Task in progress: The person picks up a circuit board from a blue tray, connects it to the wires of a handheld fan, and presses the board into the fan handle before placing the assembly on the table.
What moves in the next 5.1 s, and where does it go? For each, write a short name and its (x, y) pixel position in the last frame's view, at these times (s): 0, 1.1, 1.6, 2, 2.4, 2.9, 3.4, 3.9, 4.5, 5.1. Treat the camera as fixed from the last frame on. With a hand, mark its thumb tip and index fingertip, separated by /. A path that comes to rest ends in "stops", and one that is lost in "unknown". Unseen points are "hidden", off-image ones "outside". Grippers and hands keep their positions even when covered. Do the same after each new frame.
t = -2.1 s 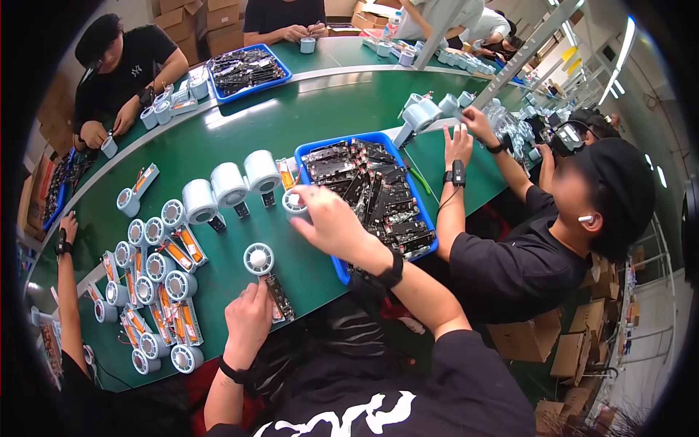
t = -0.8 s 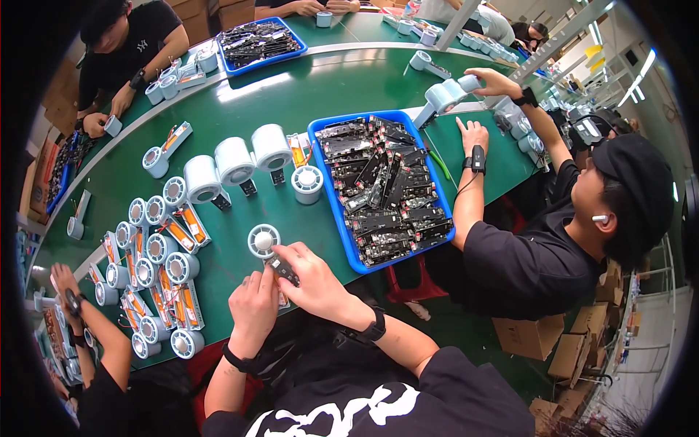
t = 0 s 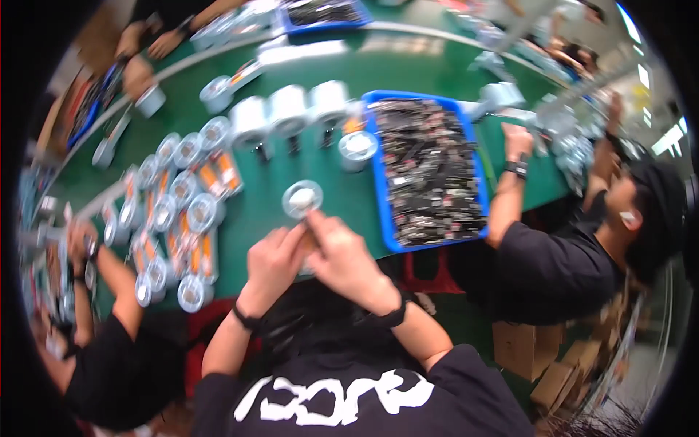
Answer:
light blue handheld fan: (304, 212) (299, 218) (297, 217) (302, 216) (302, 216) (303, 217) (300, 219) (304, 217) (303, 218) (289, 236)
black circuit board: (313, 234) (330, 240) (327, 235) (327, 236) (331, 235) (330, 229) (330, 229) (327, 225) (330, 231) (327, 256)
left hand: (301, 242)/(302, 226) (299, 242)/(300, 227) (291, 235)/(309, 215) (297, 241)/(311, 222) (297, 242)/(308, 220) (294, 246)/(309, 221) (308, 252)/(304, 227) (309, 258)/(309, 228) (306, 242)/(302, 223) (312, 244)/(306, 218)
right hand: (315, 248)/(311, 209) (323, 246)/(319, 224) (333, 240)/(315, 232) (339, 239)/(319, 230) (338, 242)/(321, 224) (336, 242)/(321, 225) (327, 237)/(322, 217) (326, 240)/(320, 217) (333, 242)/(332, 222) (325, 267)/(328, 239)

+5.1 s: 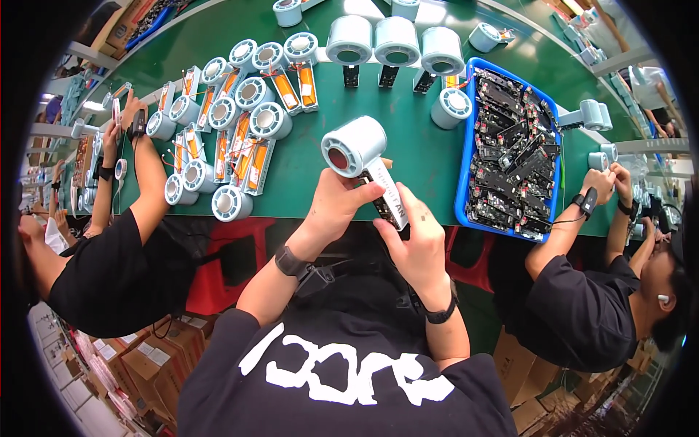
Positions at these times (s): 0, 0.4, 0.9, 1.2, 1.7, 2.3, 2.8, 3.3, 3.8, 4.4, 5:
light blue handheld fan: (366, 166) (379, 160) (424, 160) (517, 72) (492, 23) (515, 31) (544, 43) stops
black circuit board: (386, 205) (390, 192) (419, 188) (507, 104) (488, 37) hidden hidden (548, 59) (548, 59) (548, 59) hidden
light blue handheld fan: (294, 9) (294, 9) (294, 9) (294, 9) (294, 9) outside outside (449, 100) (383, 160) stops
black circuit board: hidden hidden hidden hidden hidden hidden hidden hidden hidden (532, 140) (349, 226)
left hand: (381, 185)/(382, 158) (398, 191)/(398, 165) (428, 189)/(433, 163) (421, 178)/(415, 183) (420, 195)/(401, 200) (425, 192)/(405, 197) (425, 196)/(408, 199) (395, 173)/(372, 182) (380, 198)/(354, 179) (373, 205)/(353, 193) (365, 239)/(365, 217)
right hand: (387, 214)/(401, 185) (391, 214)/(403, 190) (411, 211)/(418, 204) (493, 124)/(495, 135) (481, 41)/(494, 45) (407, 5)/outside (418, 17)/outside (440, 79)/(474, 78) (492, 146)/(503, 145) (534, 167)/(537, 155) (388, 213)/(395, 204)

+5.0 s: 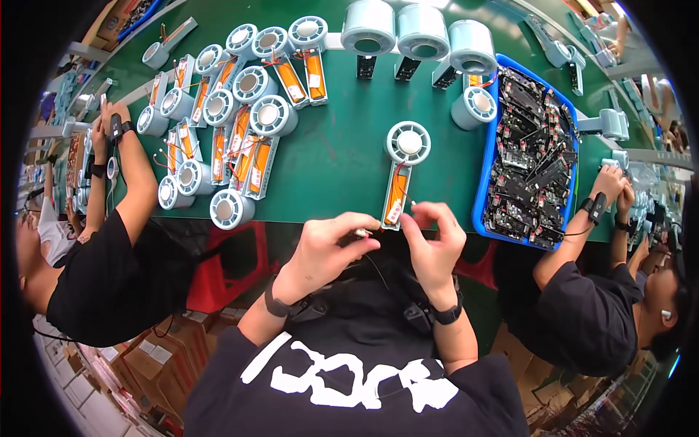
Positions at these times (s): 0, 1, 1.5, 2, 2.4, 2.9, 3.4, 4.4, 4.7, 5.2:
black circuit board: (359, 234) (367, 190) (368, 182) (370, 181) (371, 180) (373, 179) (377, 183) (410, 214) (441, 186) (437, 188)
left hand: (376, 247)/(377, 224) (377, 191)/(387, 169) (369, 189)/(377, 154) (376, 192)/(384, 156) (374, 191)/(383, 161) (366, 189)/(378, 166) (367, 192)/(383, 167) (392, 221)/(403, 182) (398, 203)/(410, 179) (419, 198)/(425, 186)
right hand: (400, 218)/(408, 209) (401, 181)/(398, 172) (389, 180)/(390, 169) (387, 177)/(389, 174) (387, 179)/(392, 181) (386, 183)/(395, 182) (388, 186)/(402, 182) (402, 220)/(413, 190) (434, 196)/(436, 168) (435, 198)/(439, 175)

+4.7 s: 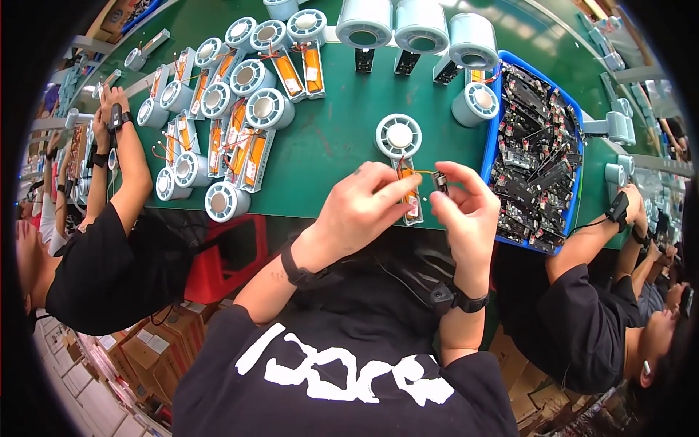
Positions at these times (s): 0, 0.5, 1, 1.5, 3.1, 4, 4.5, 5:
black circuit board: (440, 184) (436, 185) (429, 188) (428, 189) (449, 178) (429, 190) stops
left hand: (396, 199)/(408, 175) (417, 195)/(423, 183) (417, 189)/(415, 182) (418, 193)/(414, 190) (400, 172)/(402, 158) (413, 186)/(406, 185) (411, 191)/(409, 184) (412, 193)/(413, 185)
right hand: (432, 194)/(436, 164) (433, 195)/(438, 172) (426, 201)/(433, 183) (417, 200)/(426, 190) (429, 192)/(441, 176) (423, 201)/(429, 184) stops

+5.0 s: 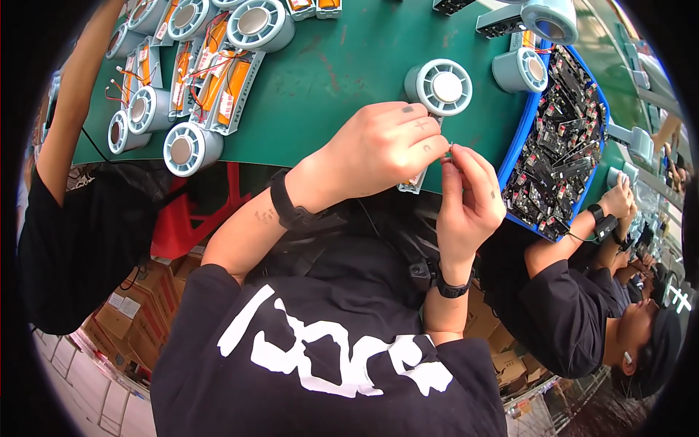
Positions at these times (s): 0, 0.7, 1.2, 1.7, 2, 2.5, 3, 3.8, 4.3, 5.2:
black circuit board: (450, 154) (448, 156) (447, 158) (445, 159) (445, 161) (446, 167) (446, 166) (450, 146) (448, 138) (440, 155)
left hand: (431, 152)/(437, 143) (428, 156)/(433, 144) (429, 153)/(442, 142) (425, 152)/(441, 142) (431, 164)/(446, 145) (424, 164)/(438, 144) (420, 164)/(433, 145) (419, 147)/(429, 122) (406, 136)/(418, 120) (391, 143)/(419, 117)
right hand: (448, 164)/(453, 147) (444, 167)/(450, 150) (442, 169)/(448, 152) (446, 167)/(449, 148) (445, 171)/(450, 149) (436, 179)/(447, 153) (438, 178)/(446, 154) (445, 159)/(452, 136) (441, 152)/(449, 129) (430, 154)/(447, 135)

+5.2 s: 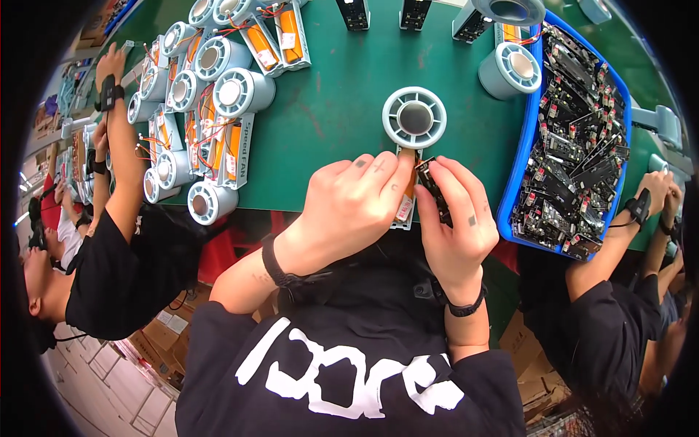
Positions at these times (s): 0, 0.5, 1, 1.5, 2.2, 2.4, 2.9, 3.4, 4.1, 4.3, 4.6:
light blue handheld fan: (411, 146) (412, 147) (408, 147) (415, 144) (413, 143) (413, 142) (415, 141) (381, 153) (569, 101) hidden outside
black circuit board: (431, 186) (436, 191) (442, 184) (432, 188) (417, 177) (415, 180) (417, 175) (398, 194) (563, 158) (594, 7) (576, 8)
left hand: (386, 178)/(406, 148) (385, 180)/(408, 152) (377, 184)/(404, 152) (392, 182)/(409, 149) (373, 191)/(388, 159) (373, 193)/(389, 162) (375, 190)/(388, 163) (395, 170)/(388, 130) (420, 166)/(415, 146) (418, 161)/(403, 160) (422, 163)/(408, 165)
right hand: (424, 185)/(432, 164) (432, 198)/(440, 174) (435, 191)/(441, 170) (422, 192)/(434, 169) (411, 183)/(419, 161) (409, 180)/(415, 158) (406, 174)/(417, 159) (389, 195)/(408, 172) (546, 200)/(524, 179) (592, 22)/(577, 28) (571, 8)/(580, 19)

